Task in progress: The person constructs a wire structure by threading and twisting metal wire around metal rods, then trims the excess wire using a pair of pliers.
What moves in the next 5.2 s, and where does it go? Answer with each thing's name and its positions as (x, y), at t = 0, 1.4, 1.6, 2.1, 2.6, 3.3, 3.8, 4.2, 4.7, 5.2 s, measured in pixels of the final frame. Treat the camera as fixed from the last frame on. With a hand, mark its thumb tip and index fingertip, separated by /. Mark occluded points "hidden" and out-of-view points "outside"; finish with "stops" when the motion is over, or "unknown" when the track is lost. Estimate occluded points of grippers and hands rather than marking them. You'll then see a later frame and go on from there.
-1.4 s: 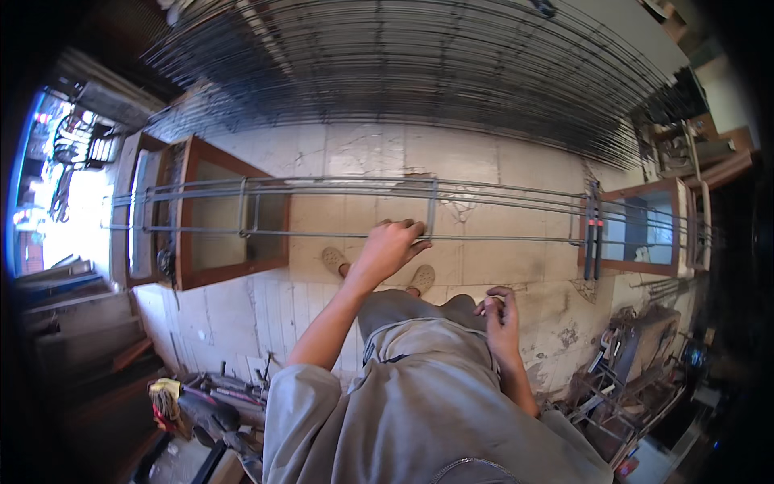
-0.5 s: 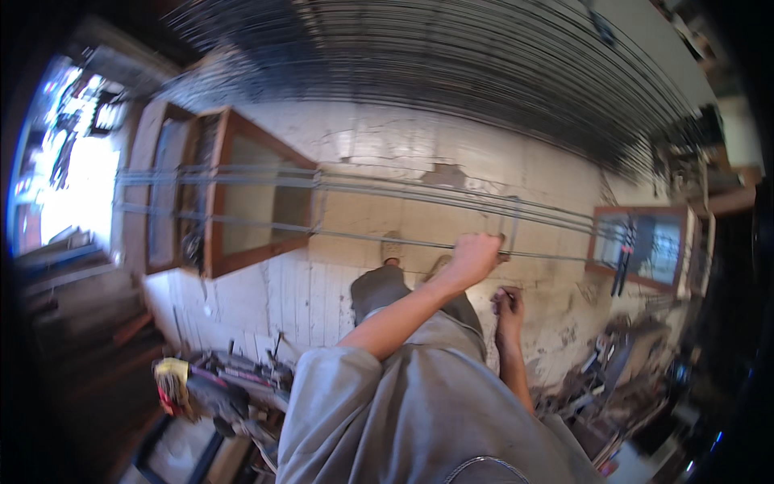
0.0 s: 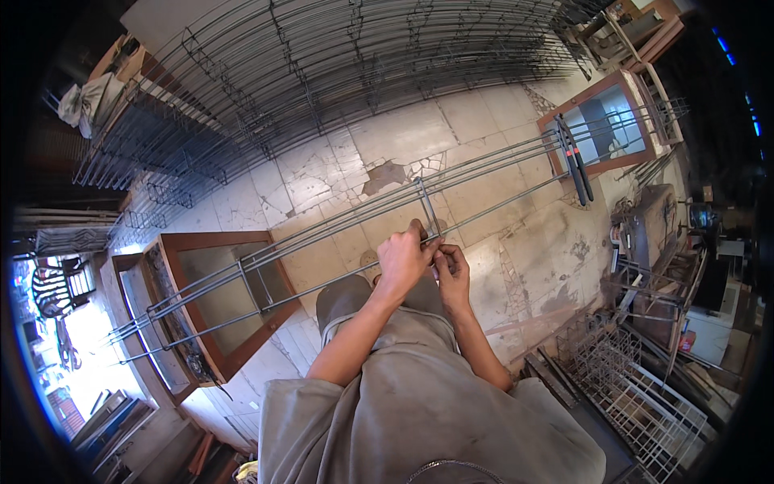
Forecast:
thin metal tie wire: (435, 247) (431, 241) (433, 239) (435, 239) (440, 243) (447, 245) (439, 227) stops
left hand: (441, 240)/(419, 235) (434, 241)/(422, 233) (436, 243)/(423, 231) (438, 242)/(426, 235) (438, 242)/(433, 236) (446, 242)/(438, 236) (438, 243)/(433, 237) (438, 243)/(432, 235) (437, 246)/(430, 241) (436, 246)/(430, 243)
right hand: (436, 253)/(434, 251) (431, 243)/(427, 249) (433, 245)/(429, 248) (436, 251)/(432, 249) (444, 260)/(436, 247) (462, 261)/(452, 259) (442, 206)/(463, 212) (435, 187)/(447, 196) (436, 187)/(449, 198) (436, 194)/(444, 195)

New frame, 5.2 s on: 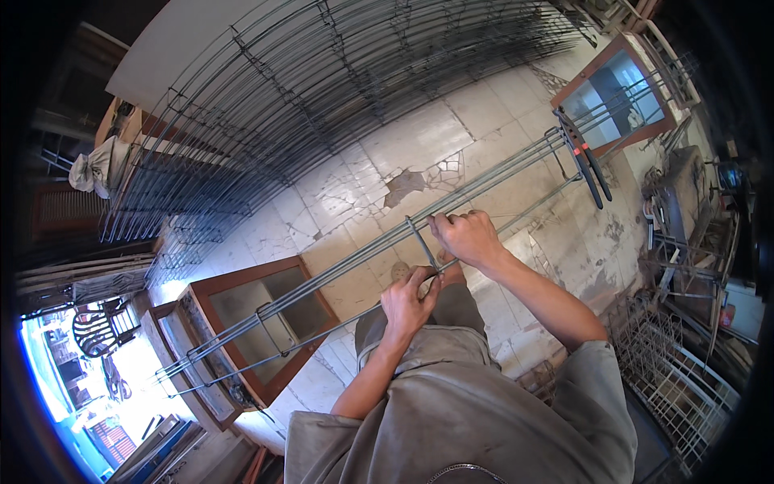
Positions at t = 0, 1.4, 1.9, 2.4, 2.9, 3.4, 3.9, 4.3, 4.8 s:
thin metal tie wire: (438, 261) (439, 274) (438, 277) (450, 282) (411, 267) (440, 269) (443, 268) (442, 268) (436, 263)
left hand: (439, 279)/(433, 277) (436, 280)/(429, 281) (436, 281)/(430, 281) (442, 282)/(437, 280) (438, 277)/(433, 273) (435, 269)/(430, 271) (433, 264)/(430, 267) (439, 262)/(435, 260) (435, 270)/(430, 263)
right hand: (435, 225)/(444, 224) (447, 281)/(448, 267) (445, 281)/(440, 277) (472, 305)/(470, 298) (419, 283)/(424, 268) (455, 274)/(446, 253) (452, 272)/(449, 269) (446, 275)/(445, 270) (404, 294)/(421, 274)

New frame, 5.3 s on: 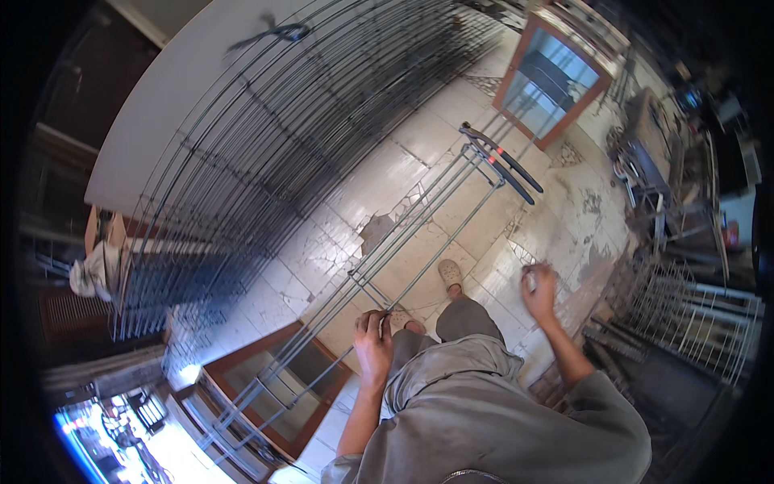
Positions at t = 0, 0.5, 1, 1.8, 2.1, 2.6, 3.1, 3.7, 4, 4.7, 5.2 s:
black pliers with orange bands: (499, 159) (493, 157) (493, 159) (363, 336) (365, 335) (365, 335) (357, 344) (388, 325) (388, 333) (412, 313) (420, 304)
thin metal tie wire: (395, 310) (395, 310) (395, 310) (402, 301) (402, 301) (400, 301) (395, 305) (410, 296) (409, 295) (421, 287) (426, 282)
left hand: (387, 319)/(384, 316) (378, 325)/(382, 315) (375, 320)/(362, 304) (404, 316)/(392, 308) (406, 314)/(394, 307) (404, 313)/(394, 302) (405, 316)/(389, 298) (446, 293)/(426, 280) (444, 299)/(414, 289) (410, 308)/(404, 301) (406, 309)/(398, 301)
right hand: (522, 277)/(524, 269) (512, 194)/(510, 168) (526, 177)/(522, 164) (444, 324)/(433, 306) (448, 325)/(434, 308) (450, 322)/(432, 307) (436, 332)/(424, 317) (455, 311)/(421, 293) (460, 306)/(415, 289) (468, 297)/(465, 266) (474, 287)/(463, 262)

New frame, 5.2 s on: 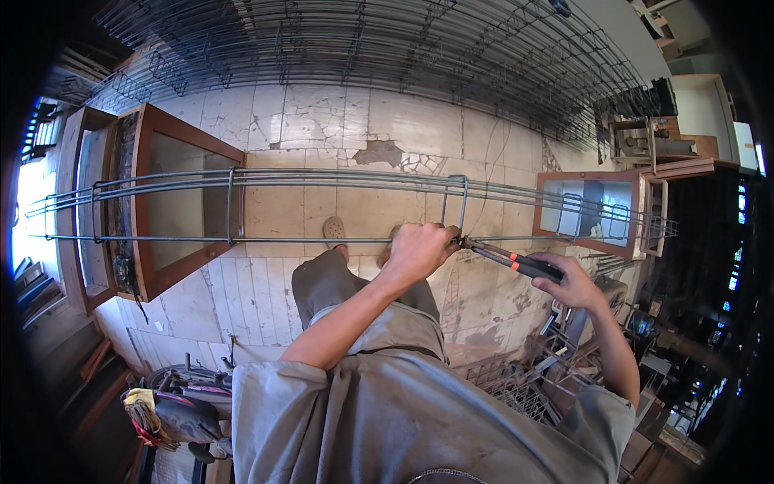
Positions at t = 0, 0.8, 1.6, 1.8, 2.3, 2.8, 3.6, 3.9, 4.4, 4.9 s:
black pliers with orange bands: (514, 260) (516, 262) (519, 262) (517, 260) (515, 267) (509, 289) (513, 278) (509, 282) (509, 278) (511, 276)
left hand: (456, 247)/(452, 235) (459, 260)/(481, 234) (460, 259)/(483, 234) (458, 260)/(481, 234) (458, 262)/(477, 225) (515, 290)/(528, 274) (512, 287)/(528, 269) (521, 296)/(539, 258) (504, 276)/(512, 264) (506, 281)/(523, 260)
right hand: (535, 283)/(533, 258) (538, 289)/(537, 269) (539, 288)/(538, 269) (537, 284)/(537, 266) (534, 291)/(537, 277) (533, 295)/(524, 288) (531, 306)/(544, 280) (530, 317)/(544, 274) (546, 276)/(534, 304) (530, 303)/(546, 279)

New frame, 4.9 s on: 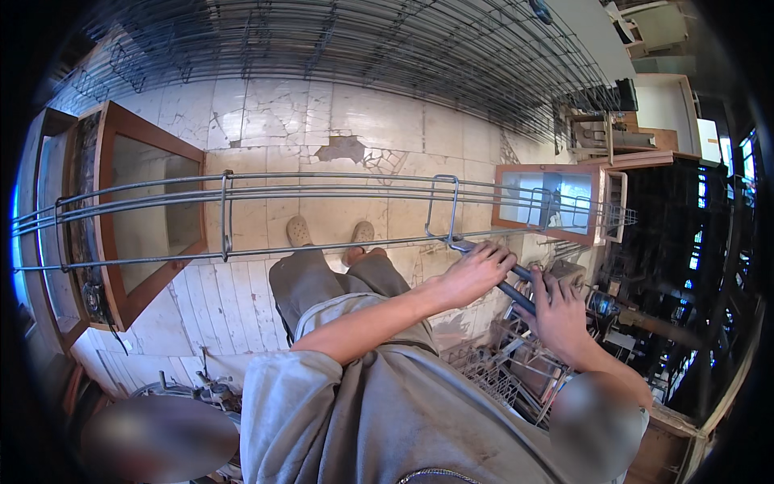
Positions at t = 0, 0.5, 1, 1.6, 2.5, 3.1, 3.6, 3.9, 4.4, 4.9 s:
black pliers with orange bands: (502, 275) (509, 283) (510, 280) (503, 275) (507, 284) (497, 281) (492, 291) (488, 292) (494, 284) (505, 275)
left hand: (495, 279)/(511, 260) (507, 298)/(513, 254) (490, 321)/(510, 276) (504, 286)/(522, 267) (501, 286)/(517, 270) (496, 285)/(502, 277) (482, 300)/(499, 285) (479, 297)/(494, 286) (491, 284)/(503, 270) (505, 278)/(511, 259)
right hand: (523, 299)/(535, 277) (541, 278)/(523, 305) (545, 273)/(525, 275) (529, 296)/(532, 282) (541, 281)/(521, 317) (507, 311)/(529, 281) (520, 301)/(493, 327) (523, 300)/(486, 323) (504, 315)/(520, 286) (525, 309)/(530, 288)

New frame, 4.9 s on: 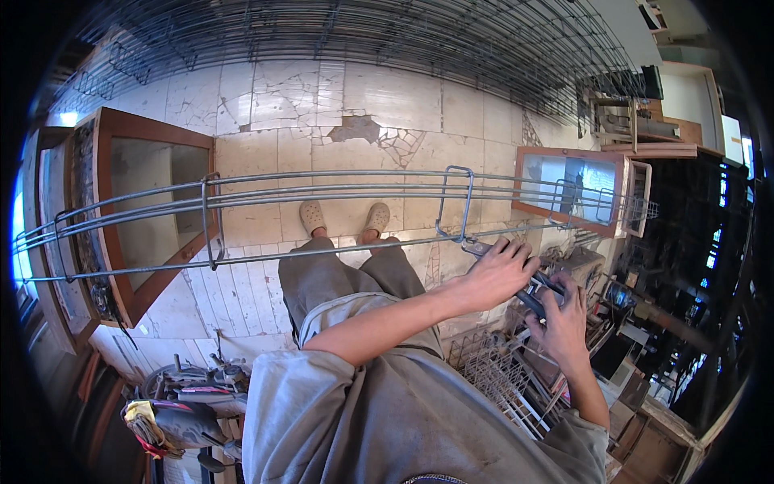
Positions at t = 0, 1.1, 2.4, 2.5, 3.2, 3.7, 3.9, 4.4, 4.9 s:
black pliers with orange bands: (518, 278) (495, 273) (509, 266) (509, 266) (491, 348) (494, 345) (506, 339) (540, 312) (630, 231)
thin metal tie wire: (463, 240) (447, 241) (461, 241) (461, 241) hidden hidden hidden hidden (626, 205)
left hand: (516, 281)/(525, 261) (495, 279)/(500, 268) (501, 269)/(510, 258) (502, 270)/(510, 260) (485, 348)/(499, 326) (547, 313)/(537, 316) (578, 257)/(574, 268) (618, 231)/(617, 236) (624, 220)/(619, 233)
right hand: (536, 317)/(542, 296) (516, 296)/(527, 278) (532, 289)/(540, 275) (531, 290)/(539, 275) (517, 335)/(484, 344) (493, 357)/(486, 360) (499, 359)/(500, 358) (543, 313)/(537, 310) (624, 238)/(633, 236)

